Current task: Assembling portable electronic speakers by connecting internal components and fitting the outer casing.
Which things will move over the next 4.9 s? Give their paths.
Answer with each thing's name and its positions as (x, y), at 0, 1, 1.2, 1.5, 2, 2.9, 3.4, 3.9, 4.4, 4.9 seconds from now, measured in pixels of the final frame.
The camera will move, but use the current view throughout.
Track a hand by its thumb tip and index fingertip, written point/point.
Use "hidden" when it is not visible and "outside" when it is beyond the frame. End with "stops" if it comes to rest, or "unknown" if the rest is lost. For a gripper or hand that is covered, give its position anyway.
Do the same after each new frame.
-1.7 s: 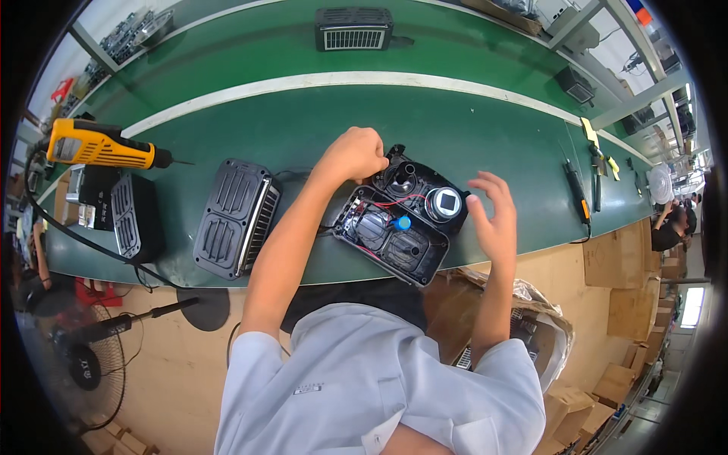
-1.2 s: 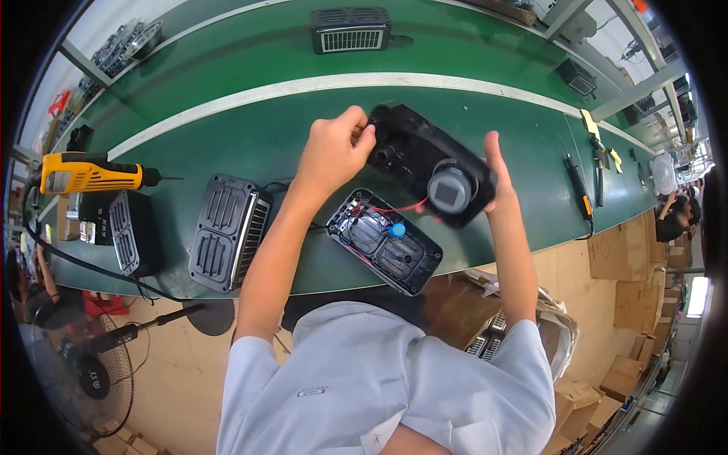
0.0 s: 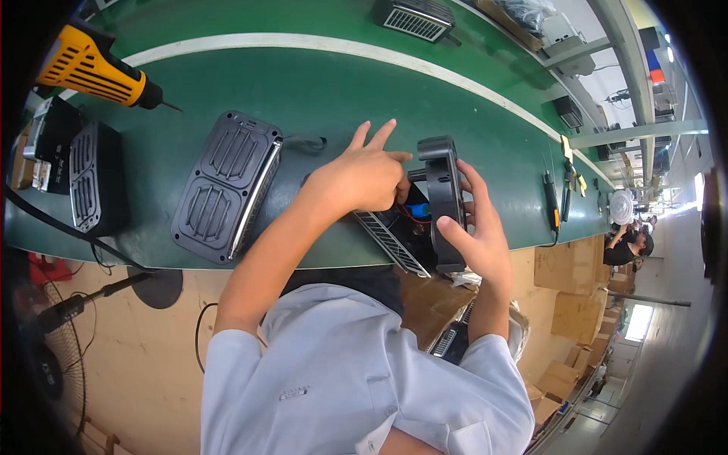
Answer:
black speaker cover with driver: (444, 205) (419, 207) (420, 208) (418, 209) (420, 206) (418, 207) (419, 206) (407, 200) (402, 198) (427, 218)
black speaker housing with solar panel: (392, 237) (392, 239) (393, 239) (392, 239) (396, 236) (396, 237) (393, 231) (389, 228) (386, 223) (404, 237)
left hand: (386, 193)/(397, 201) (385, 223)/(370, 212) (384, 222)/(367, 213) (383, 221)/(363, 213) (385, 218)/(369, 210) (387, 218)/(370, 206) (350, 197)/(350, 181) (356, 203)/(354, 197) (352, 198)/(349, 194) (436, 153)/(417, 159)
right hand: (441, 220)/(461, 165) (421, 247)/(430, 174) (418, 248)/(429, 177) (408, 254)/(423, 182) (411, 250)/(431, 177) (419, 246)/(426, 177) (413, 252)/(421, 182) (381, 244)/(393, 173) (387, 231)/(378, 182) (454, 218)/(456, 180)

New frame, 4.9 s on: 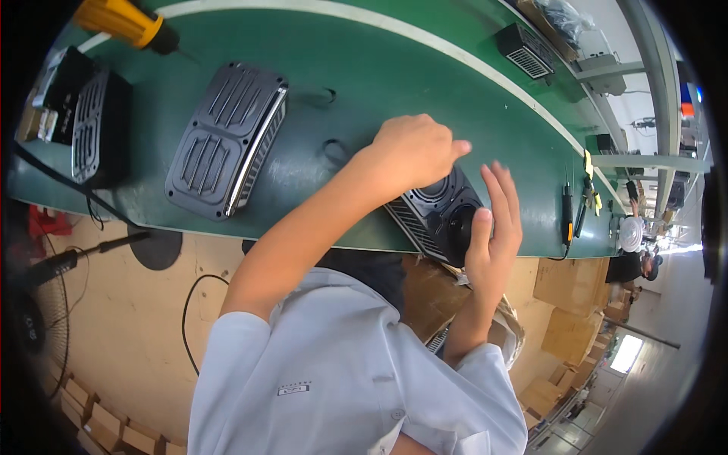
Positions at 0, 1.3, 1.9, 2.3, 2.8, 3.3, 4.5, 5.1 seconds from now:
black speaker cover with driver: (446, 208) (411, 230) (420, 232) (449, 216) (392, 175) outside (463, 0) (463, 0)
black speaker housing with solar panel: (417, 225) (412, 201) (413, 202) (431, 169) (396, 128) outside (456, 12) (456, 12)
black speaker with grille, antenna and strap: (227, 140) (227, 140) (227, 140) (227, 140) (227, 140) (227, 140) (240, 144) (266, 148)
yellow electric screwdriver: (123, 20) (123, 20) (123, 20) (123, 20) (123, 20) (123, 20) outside outside
left hand: (465, 140)/(442, 144) (388, 238)/(385, 183) (390, 253)/(406, 170) (426, 239)/(421, 150) (360, 202)/(348, 153) (350, 205)/(353, 174) (228, 199)/(202, 133) (247, 111)/(250, 100)
right hand: (475, 212)/(482, 172) (441, 268)/(460, 220) (441, 265)/(464, 190) (480, 257)/(481, 169) (400, 204)/(420, 135) (414, 11)/outside unknown

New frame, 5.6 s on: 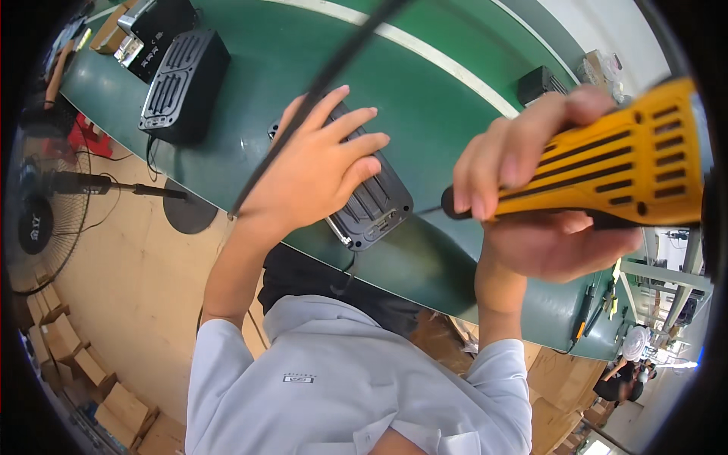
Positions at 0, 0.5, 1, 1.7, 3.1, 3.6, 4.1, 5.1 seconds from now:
black speaker with grille, antenna and strap: (347, 180) (351, 179) (354, 177) (354, 177) (354, 175) (345, 179) (347, 173) (360, 173)
yellow electric screwdriver: (591, 165) (587, 206) (536, 202) (516, 212) (536, 206) (542, 220) (491, 199) (388, 154)
left hand: (364, 155)/(372, 140) (372, 153)/(371, 142) (375, 150)/(372, 141) (373, 150)/(369, 143) (373, 155)/(375, 140) (359, 161)/(363, 149) (366, 162)/(372, 146) (392, 159)/(384, 151)
right hand: (633, 266)/(549, 71) (596, 309)/(564, 125) (528, 304)/(492, 143) (496, 294)/(472, 130) (617, 314)/(588, 123) (589, 343)/(579, 167) (530, 370)/(576, 201) (543, 282)/(511, 132)

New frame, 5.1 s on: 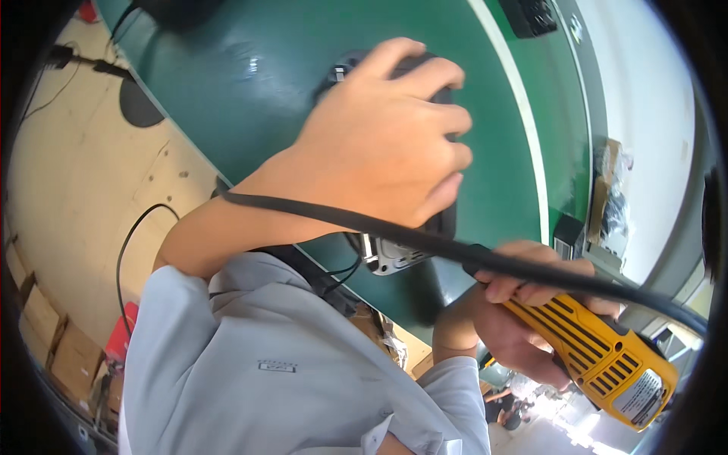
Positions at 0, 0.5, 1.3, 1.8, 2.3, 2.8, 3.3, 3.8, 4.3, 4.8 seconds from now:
black speaker with grille, antenna and strap: (389, 165) (389, 157) (364, 128) (329, 92) (403, 147) (535, 156) (547, 121) (474, 125) (493, 121) (388, 129)
yellow electric screwdriver: (586, 347) outside (640, 222) hidden hidden hidden hidden hidden hidden hidden
left hand: (445, 178)/(437, 161) (433, 162)/(434, 141) (352, 61)/(331, 22) (326, 50)/(337, 33) (386, 36)/(418, 66) (497, 152)/(536, 206) (500, 125)/(549, 171) (444, 122)/(474, 183) (526, 156)/(580, 46) (434, 135)/(452, 62)
right hand: (553, 405)/(606, 288) (556, 393)/(604, 276) (608, 206)/(620, 171) (451, 186)/(410, 143) (509, 258)/(483, 201) (521, 226)/(510, 206) (514, 226)/(508, 208) (514, 229)/(510, 211) (500, 228)/(502, 213) (483, 229)/(490, 217)

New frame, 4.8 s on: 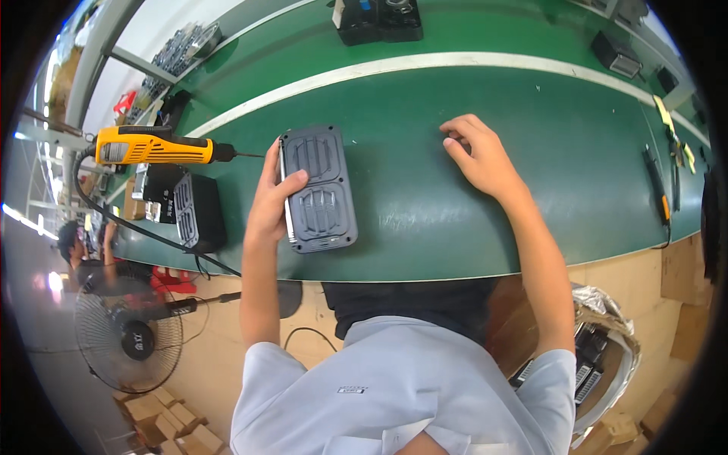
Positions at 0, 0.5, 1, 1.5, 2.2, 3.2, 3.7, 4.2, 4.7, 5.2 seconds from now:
black speaker with grille, antenna and strap: (317, 189) (268, 191) stops
black speaker cover with driver: (399, 18) (399, 18) (399, 18) (399, 18) (399, 18) (526, 144) (549, 171) (552, 168) (526, 188) (550, 139)
black speaker housing with solar panel: (357, 20) (357, 20) (357, 20) (357, 20) (385, 15) (410, 165) (409, 184) (409, 184) (409, 184) (443, 198)
left hand: (303, 174)/(289, 139) (266, 199)/(253, 165) (335, 221)/(336, 194) (414, 71)/(411, 59) (414, 16)/(395, 8) (436, 216)/(424, 210) (430, 258)/(425, 229) (560, 211)/(538, 212) (378, 230)/(363, 204) (434, 148)/(451, 134)
right hand: (451, 141)/(446, 129) (423, 146)/(423, 133) (364, 149)/(369, 143) (549, 85)/(551, 88) (554, 77)/(549, 88) (528, 128)/(482, 122) (546, 141)/(507, 149) (590, 202)/(538, 178) (544, 174)/(503, 168) (558, 114)/(524, 114)

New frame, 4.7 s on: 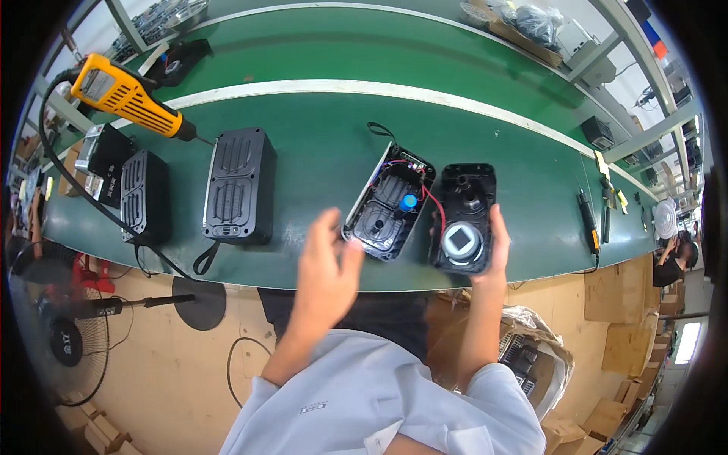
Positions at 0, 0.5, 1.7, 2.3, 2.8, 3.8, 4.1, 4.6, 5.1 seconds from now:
black speaker cover with driver: (464, 218) (495, 178) (494, 195) (482, 197) (480, 199) (479, 182) (475, 184) (457, 187) (453, 191)
black speaker housing with solar panel: (389, 202) (412, 217) (398, 204) (402, 211) (402, 211) (412, 212) (415, 212) (406, 213) (398, 210)
left hand: (351, 240)/(337, 213) (414, 171)/(432, 161) (396, 213)/(400, 194) (435, 265)/(407, 203) (435, 265)/(409, 205) (428, 266)/(415, 217) (381, 222)/(376, 210) (370, 191)/(369, 185) (366, 196)/(363, 190)
right hand: (496, 205)/(459, 197) (522, 159)/(492, 155) (445, 167)/(464, 149) (412, 193)/(446, 143) (408, 195)/(445, 150) (414, 216)/(431, 146) (407, 224)/(431, 152) (399, 225)/(418, 152) (392, 210)/(395, 151)

